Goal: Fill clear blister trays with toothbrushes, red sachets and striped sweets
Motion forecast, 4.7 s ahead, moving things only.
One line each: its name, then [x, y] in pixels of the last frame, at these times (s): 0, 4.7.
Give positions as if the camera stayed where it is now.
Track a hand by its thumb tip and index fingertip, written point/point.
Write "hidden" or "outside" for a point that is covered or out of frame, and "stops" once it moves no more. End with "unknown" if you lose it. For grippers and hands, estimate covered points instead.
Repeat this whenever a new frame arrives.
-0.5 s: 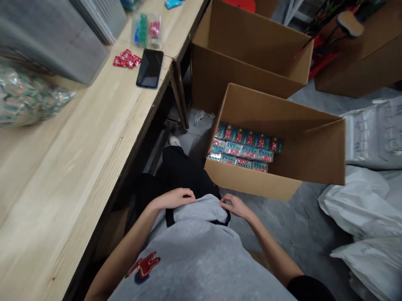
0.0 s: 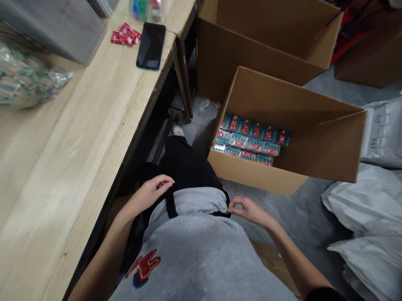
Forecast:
black smartphone: [151, 46] [190, 160]
left hand: [175, 185]/[177, 187] [189, 169]/[183, 155]
right hand: [227, 207]/[228, 211] [191, 153]/[179, 153]

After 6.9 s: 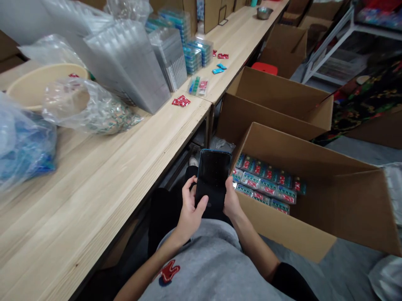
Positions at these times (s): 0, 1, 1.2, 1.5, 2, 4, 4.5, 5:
black smartphone: [213, 181] [219, 179] [220, 174] [216, 133] [207, 101] hidden hidden [182, 100]
left hand: [205, 195]/[194, 178] [217, 205]/[198, 176] [215, 196]/[201, 169] [209, 151]/[200, 134] [203, 116]/[192, 102] [134, 253]/[141, 251] outside unknown
right hand: [229, 175]/[204, 170] [231, 175]/[205, 172] [228, 174]/[204, 170] [222, 179]/[222, 166] [229, 200]/[230, 192] unknown

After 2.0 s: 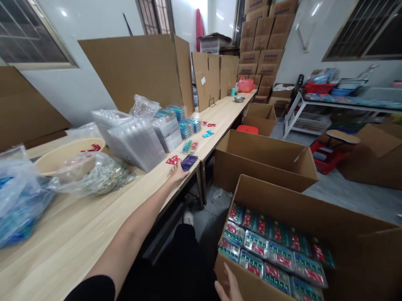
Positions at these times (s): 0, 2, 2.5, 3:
black smartphone: [188, 162] hidden hidden [166, 163]
left hand: [189, 172]/[180, 160] outside unknown

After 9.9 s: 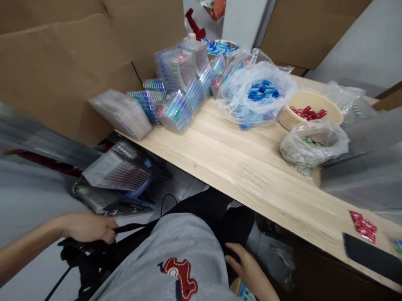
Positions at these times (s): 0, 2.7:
left hand: [110, 238]/[107, 243] [165, 120]/[170, 122]
right hand: [225, 257]/[222, 247] [206, 106]/[208, 116]

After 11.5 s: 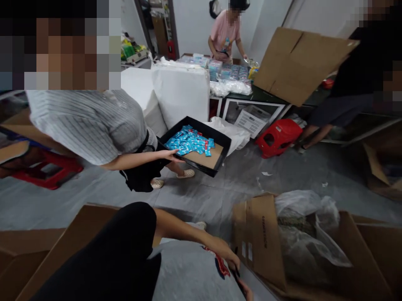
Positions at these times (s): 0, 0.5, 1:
left hand: [228, 269]/[237, 279] [227, 274]/[233, 282] [226, 267]/[227, 271]

